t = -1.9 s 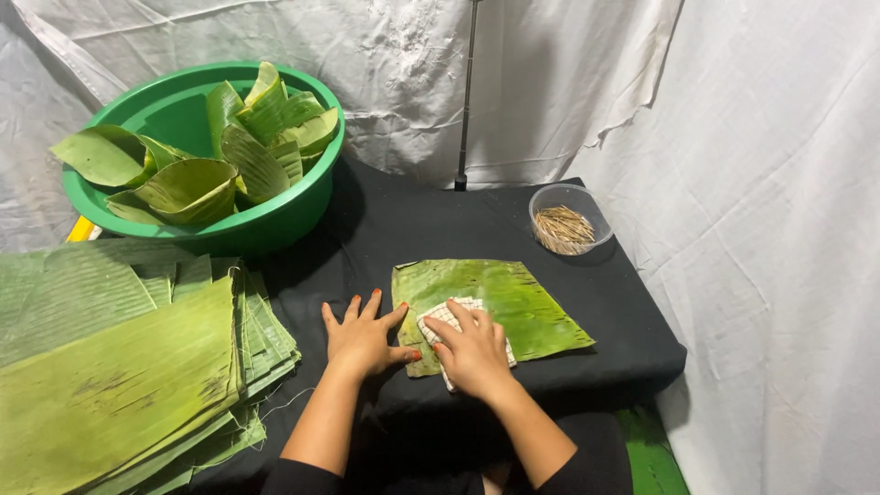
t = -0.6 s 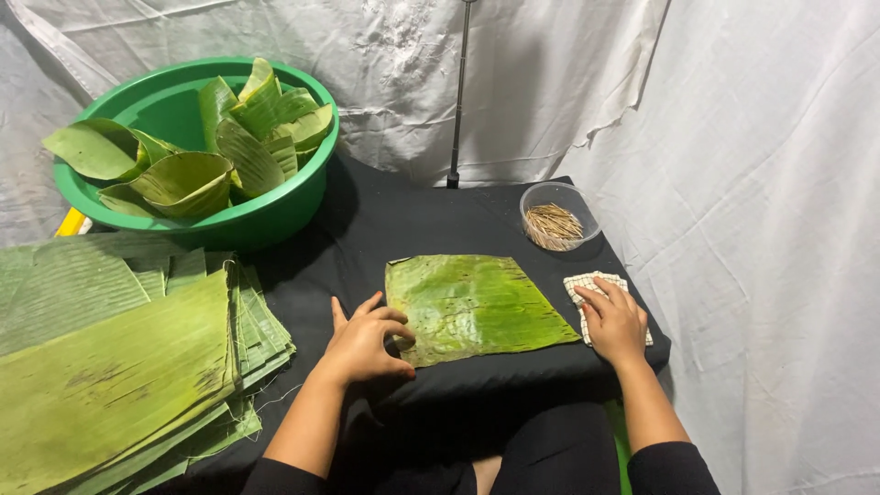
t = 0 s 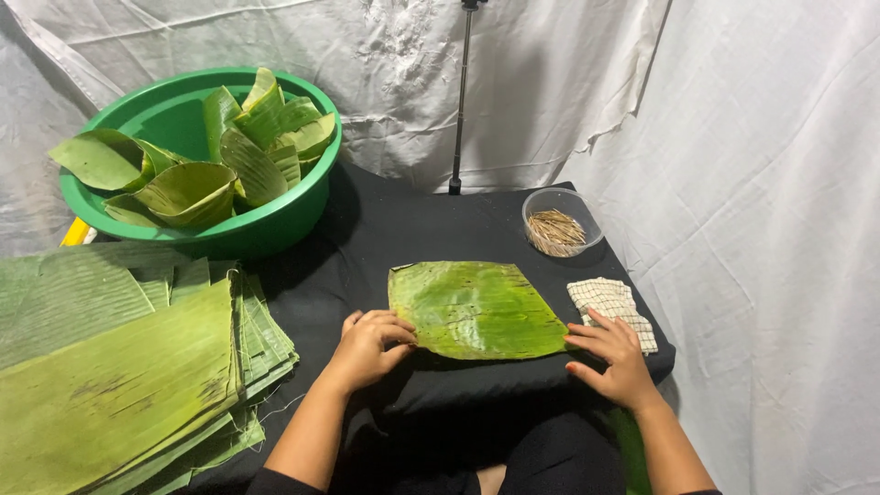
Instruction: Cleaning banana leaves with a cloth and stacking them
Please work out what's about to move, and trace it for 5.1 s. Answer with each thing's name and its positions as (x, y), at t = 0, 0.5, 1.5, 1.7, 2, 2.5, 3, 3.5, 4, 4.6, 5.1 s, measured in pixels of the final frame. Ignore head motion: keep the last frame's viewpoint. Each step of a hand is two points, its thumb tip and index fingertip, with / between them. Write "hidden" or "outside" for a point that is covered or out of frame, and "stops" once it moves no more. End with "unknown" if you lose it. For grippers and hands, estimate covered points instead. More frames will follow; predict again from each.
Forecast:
trimmed glossy banana leaf: (472, 311) (476, 308) (484, 316) (488, 303) (473, 312) (464, 300) (460, 299) (462, 295) (467, 292) (462, 295) (456, 297)
left hand: (407, 351)/(414, 346) (400, 342)/(412, 331) (396, 329)/(403, 320) (390, 319)/(398, 315) (386, 309)/(390, 306) (393, 330)/(382, 295) (396, 336)/(396, 321) (396, 329)/(394, 309) (388, 306)/(363, 312) (416, 330)/(393, 311) (416, 320)/(389, 296)
right hand: (563, 365)/(563, 340) (571, 341)/(565, 335) (608, 320)/(602, 317) (604, 276)/(600, 266) (564, 256)/(561, 245) (548, 271)/(549, 257) (546, 281)/(536, 259) (510, 307)/(507, 295) (511, 313)/(509, 297) (515, 309)/(509, 295) (516, 315)/(511, 311)

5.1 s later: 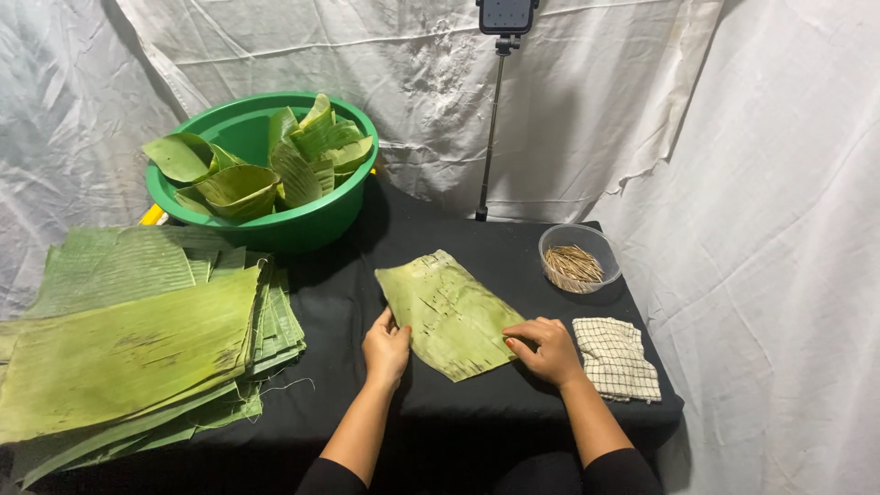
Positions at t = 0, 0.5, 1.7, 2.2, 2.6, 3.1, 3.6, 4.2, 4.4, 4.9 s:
trimmed glossy banana leaf: (451, 315) (469, 320) (488, 340) (488, 338) (478, 308) (469, 303) (466, 301) (473, 293) (481, 303) (482, 305)
left hand: (409, 332)/(389, 305) (423, 332)/(440, 305) (453, 375)/(457, 354) (434, 369)/(440, 359) (421, 330)/(427, 333) (415, 312)/(415, 320) (413, 308)/(416, 317) (474, 341)/(473, 292) (474, 341)/(469, 284) (476, 350)/(475, 309)
right hand: (508, 341)/(504, 337) (517, 332)/(510, 327) (500, 324)/(494, 317) (502, 327)/(494, 320) (532, 298)/(504, 316) (492, 325)/(497, 317) (491, 315)/(497, 315) (496, 321)/(506, 324) (493, 330)/(497, 329) (492, 328)/(515, 326)

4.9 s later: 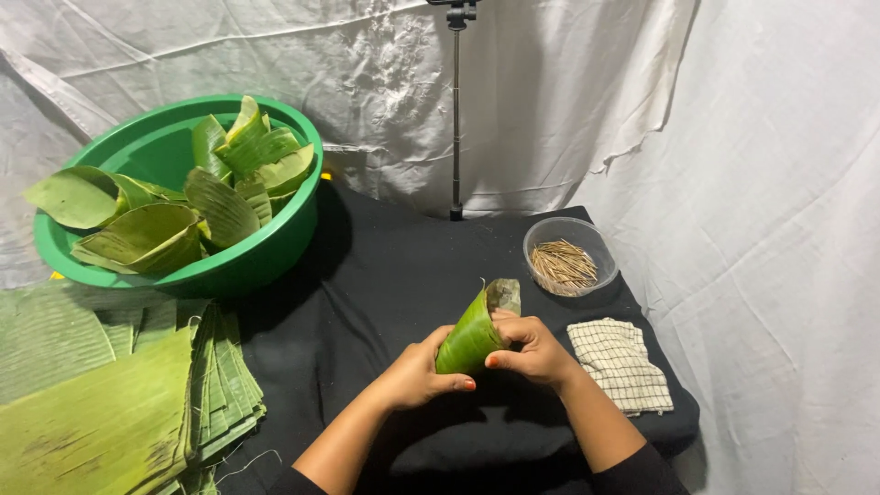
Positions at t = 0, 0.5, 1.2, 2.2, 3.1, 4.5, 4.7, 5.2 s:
trimmed glossy banana leaf: (472, 334) (462, 344) (453, 320) (472, 303) (421, 270) (420, 327) (421, 323) (407, 333)
left hand: (470, 388)/(464, 335) (461, 405)/(478, 357) (465, 345)/(464, 317) (452, 346)/(437, 298) (421, 321)/(405, 283) (421, 369)/(419, 332) (417, 338)/(416, 323) (410, 339)/(420, 334)
right hand: (486, 365)/(511, 359) (484, 370)/(509, 357) (477, 309)/(479, 315) (475, 299)/(482, 278) (420, 327)/(436, 300) (458, 367)/(453, 320) (453, 379)/(454, 318) (446, 359)/(448, 362)

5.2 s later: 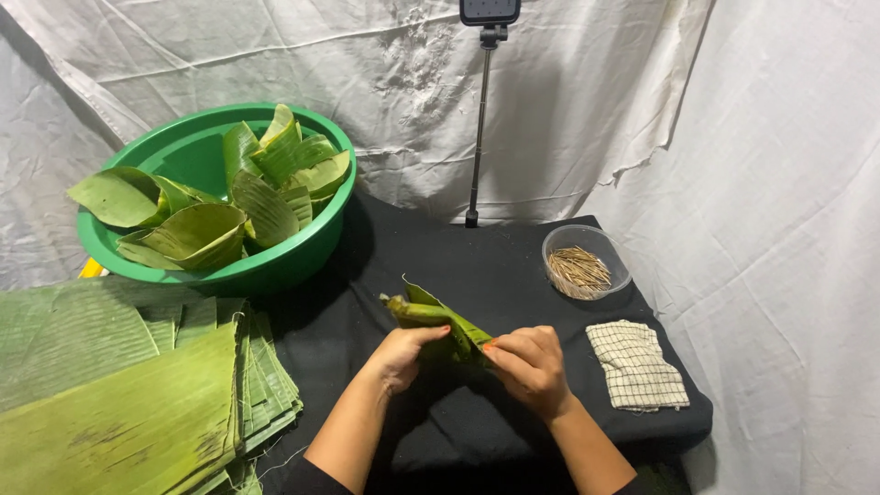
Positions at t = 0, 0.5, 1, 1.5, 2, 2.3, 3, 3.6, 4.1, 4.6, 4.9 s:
trimmed glossy banana leaf: (443, 326) (444, 324) (431, 318) (436, 321) (520, 306) (563, 293) (549, 294) (547, 291) (535, 283) (530, 280) (528, 280)
wooden toothpick: hidden hidden hidden hidden hidden hidden hidden (563, 254) (567, 274) stops
left hand: (444, 332)/(450, 329) (425, 354)/(429, 354) (454, 330)/(455, 325) (455, 333)/(452, 326) (530, 312)/(525, 306) (590, 275)/(548, 288) (557, 300)/(551, 294) (553, 295)/(545, 286) (570, 256)/(512, 280) (556, 256)/(531, 273) (558, 257)/(533, 274)
right hand: (484, 350)/(487, 352) (497, 347)/(496, 346) (473, 358)/(466, 356) (486, 368)/(482, 360) (610, 329)/(612, 320) (652, 298)/(649, 298) (573, 264)/(581, 268) (572, 255)/(572, 260) (566, 276)/(571, 274) (570, 282)/(574, 286) (569, 281)/(572, 287)

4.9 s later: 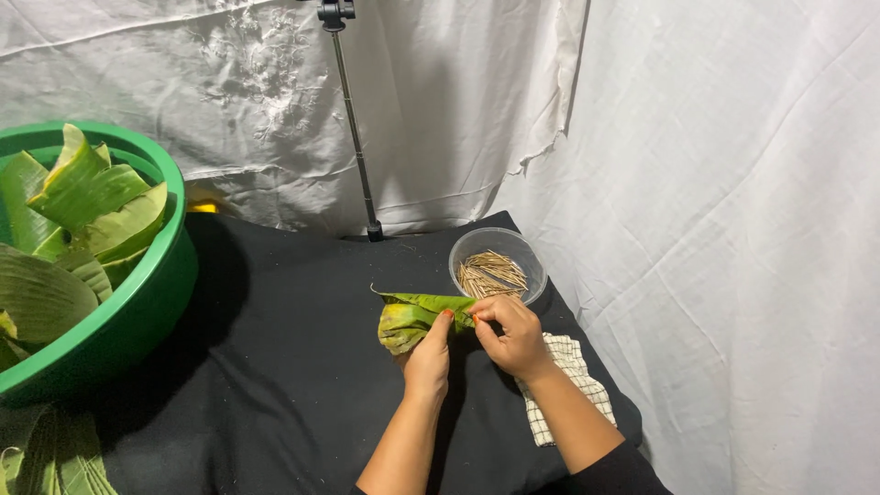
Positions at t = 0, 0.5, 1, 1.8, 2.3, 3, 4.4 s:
trimmed glossy banana leaf: (426, 319) (424, 319) (425, 320) (427, 316) (430, 316) (451, 311) (457, 295)
left hand: (454, 292)/(437, 306) (449, 288)/(435, 307) (454, 300)/(433, 316) (454, 304)/(444, 312) (460, 305)/(449, 313) (445, 317)/(427, 298) (502, 354)/(467, 292)
right hand: (474, 315)/(478, 321) (469, 314)/(473, 316) (472, 324)/(476, 322) (469, 317)/(475, 317) (466, 315)/(475, 318) (502, 313)/(504, 292) (498, 333)/(498, 275)

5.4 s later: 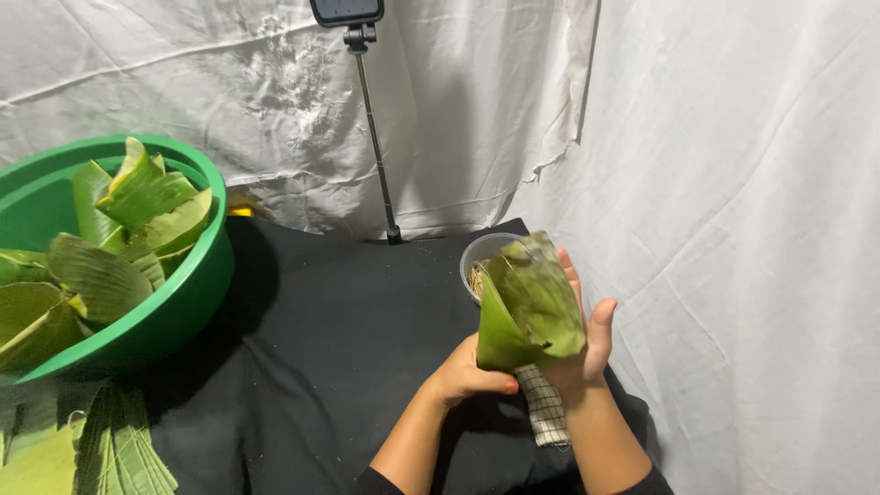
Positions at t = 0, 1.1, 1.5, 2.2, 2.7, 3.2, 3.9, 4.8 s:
trimmed glossy banana leaf: (527, 308) (281, 328) (41, 284) outside outside outside stops
pale banana leaf with brown streaks: (33, 467) (33, 467) (33, 467) (33, 467) (33, 467) (33, 467) outside outside
left hand: (518, 392)/(521, 343) (227, 357)/(266, 389) outside outside outside outside outside outside
right hand: (619, 299)/(565, 249) (323, 261)/(285, 250) (114, 221)/(91, 206) outside outside (32, 369)/(30, 340) (128, 477)/(114, 452) (114, 484)/(144, 415)

